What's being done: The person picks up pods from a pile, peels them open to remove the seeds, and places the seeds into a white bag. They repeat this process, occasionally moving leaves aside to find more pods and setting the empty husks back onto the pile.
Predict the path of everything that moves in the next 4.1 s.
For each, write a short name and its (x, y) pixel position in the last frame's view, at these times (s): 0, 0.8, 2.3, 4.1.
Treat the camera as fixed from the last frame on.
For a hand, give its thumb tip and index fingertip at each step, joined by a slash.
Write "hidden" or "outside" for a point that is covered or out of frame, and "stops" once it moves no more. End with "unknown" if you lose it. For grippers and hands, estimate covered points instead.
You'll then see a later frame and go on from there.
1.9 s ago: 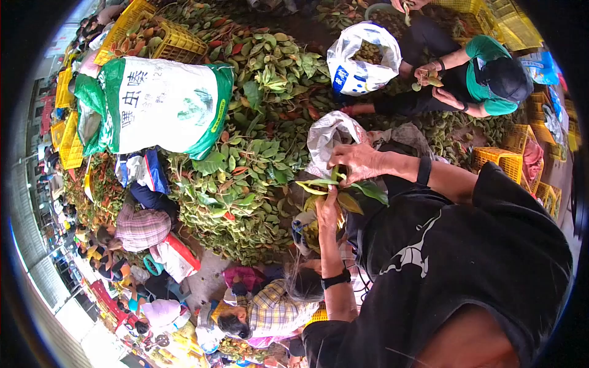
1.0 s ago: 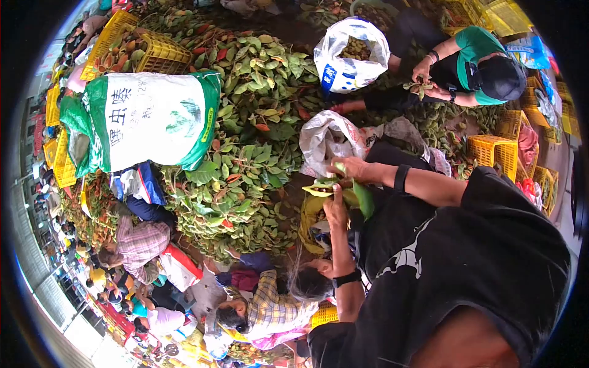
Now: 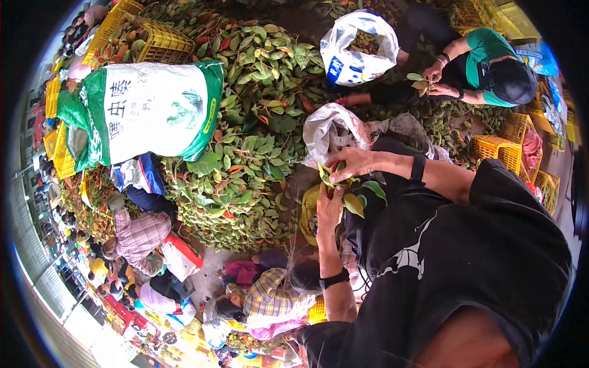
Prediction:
green pod cluster with a large leaf: (341, 188) (341, 193) (298, 190) hidden
left hand: (338, 184)/(334, 174) (330, 183)/(338, 186) (282, 202)/(292, 188) (98, 119)/(78, 118)
right hand: (332, 180)/(329, 167) (345, 189)/(336, 169) (350, 150)/(359, 145) (406, 138)/(402, 139)

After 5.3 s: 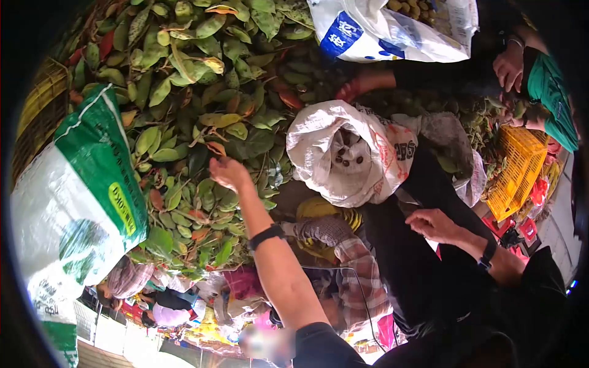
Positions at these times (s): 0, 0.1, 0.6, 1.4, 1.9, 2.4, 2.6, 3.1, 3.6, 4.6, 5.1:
orange pod: (216, 147) (217, 148) (230, 195) (363, 291) (356, 265) (349, 237) (351, 252) (366, 266) (387, 356) (355, 340) hidden
small pale green pod: hidden hidden (205, 180) (355, 268) (339, 249) (326, 226) (336, 234) (362, 244) outside hidden hidden
left hand: (225, 156)/(215, 155) (215, 151)/(214, 153) (231, 206)/(236, 193) (349, 289)/(357, 274) (344, 269)/(346, 258) (327, 240)/(329, 237) (339, 250)/(340, 246) (365, 261)/(359, 255) (367, 354)/(377, 334) (342, 332)/(344, 327) unknown
right hand: (415, 226)/(411, 224) (414, 224)/(410, 222) (391, 223)/(384, 220) (365, 296)/(362, 285) (357, 267)/(364, 243) (368, 214)/(360, 200) (355, 231)/(354, 213) (353, 264)/(358, 253) outside/(364, 362) (493, 232)/(497, 213) (499, 249)/(496, 243)

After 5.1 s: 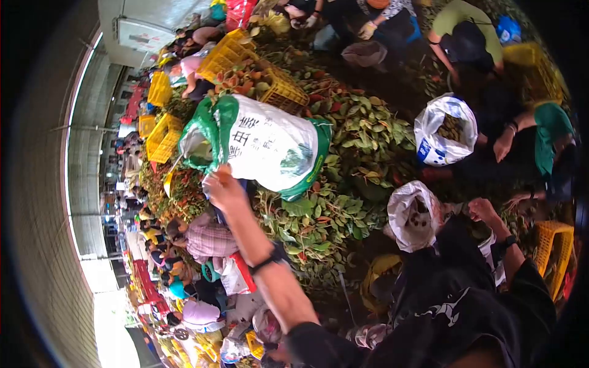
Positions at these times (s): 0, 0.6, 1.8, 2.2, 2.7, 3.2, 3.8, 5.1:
cluster of green pods: hidden hidden (383, 183) (387, 202) (393, 231) (403, 234) (413, 240) (466, 216)
left hand: (223, 173)/(216, 172) (346, 201)/(346, 196) (370, 185)/(377, 183) (392, 207)/(390, 200) (393, 231)/(398, 222) (403, 236)/(406, 226) (419, 246)/(417, 238) (466, 225)/(467, 218)
right hand: (471, 206)/(471, 208) (447, 209)/(446, 210) (393, 177)/(393, 181) (398, 205)/(395, 196) (402, 234)/(394, 211) (408, 239)/(406, 211) (416, 240)/(411, 228) (484, 225)/(482, 226)

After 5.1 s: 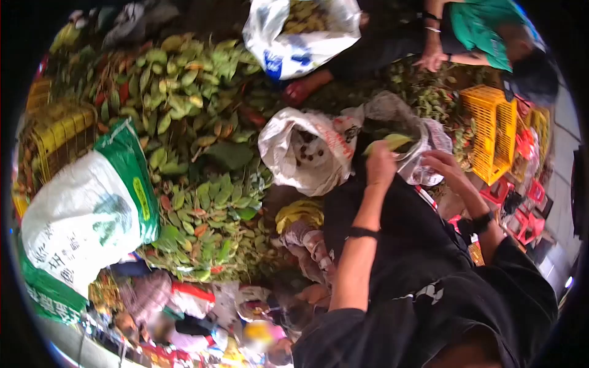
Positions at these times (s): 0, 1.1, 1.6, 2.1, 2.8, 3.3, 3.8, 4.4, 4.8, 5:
cluster of yellow-orange pods: hidden (207, 137) (166, 225) (173, 359) outside (313, 311) (324, 307) outside outside (350, 361)
left hand: (393, 157)/(390, 147) (205, 140)/(202, 143) (163, 229)/(162, 212) (173, 344)/(174, 315) outside/(257, 366) (325, 305)/(312, 296) (335, 294)/(317, 282) (345, 332)/(337, 318) (338, 353)/(342, 332) (351, 338)/(354, 317)
right hand: (430, 159)/(423, 155) (352, 161)/(347, 156) (307, 186)/(300, 180) (162, 316)/(177, 290) outside (329, 280)/(312, 272) (327, 246)/(307, 218) (327, 363)/(314, 332) (333, 361)/(317, 342) (354, 343)/(320, 330)

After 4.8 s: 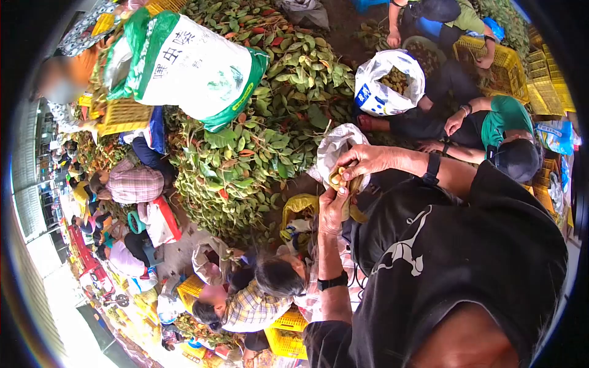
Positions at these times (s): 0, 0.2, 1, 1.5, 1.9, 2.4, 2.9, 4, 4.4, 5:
cluster of yellow-orange pods: (343, 182) (352, 186) (361, 185) (334, 176) (322, 165) (312, 164) (310, 171) (294, 157) (299, 152) (299, 156)
yellow-green pod: hidden hidden hidden hidden (342, 169) hidden hidden (312, 163) (321, 162) (322, 165)
left hand: (344, 185)/(349, 182) (351, 191)/(356, 188) (361, 184)/(363, 183) (323, 174)/(332, 169) (336, 172)/(317, 159) (335, 174)/(309, 161) (326, 172)/(308, 167) (298, 163)/(295, 151) (314, 158)/(297, 151) (299, 156)/(300, 148)
right hand: (343, 180)/(335, 175) (354, 189)/(338, 174) (360, 177)/(353, 172) (357, 167)/(351, 154) (345, 176)/(344, 171) (342, 179)/(342, 175) (334, 171)/(340, 173) (324, 160)/(323, 150) (329, 173)/(328, 165) (326, 171)/(335, 165)

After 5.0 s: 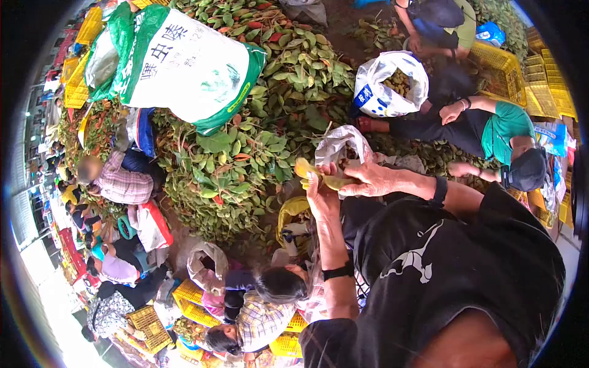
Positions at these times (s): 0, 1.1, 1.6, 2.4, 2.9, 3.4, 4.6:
cluster of yellow-orange pods: (313, 173) (333, 121) (326, 150) hidden hidden hidden hidden
yellow-green pod: (339, 183) (433, 194) hidden hidden hidden hidden hidden
left hand: (313, 173)/(313, 162) (346, 124)/(336, 119) (334, 145)/(313, 143) (164, 102)/(155, 102) (306, 147)/(304, 144) (314, 132)/(308, 127) (312, 124)/(309, 118)
right hand: (345, 191)/(350, 182) (438, 175)/(421, 188) (415, 199)/(416, 202) (414, 167)/(416, 170) (371, 169)/(368, 167) (369, 176)/(368, 176) (352, 131)/(349, 138)

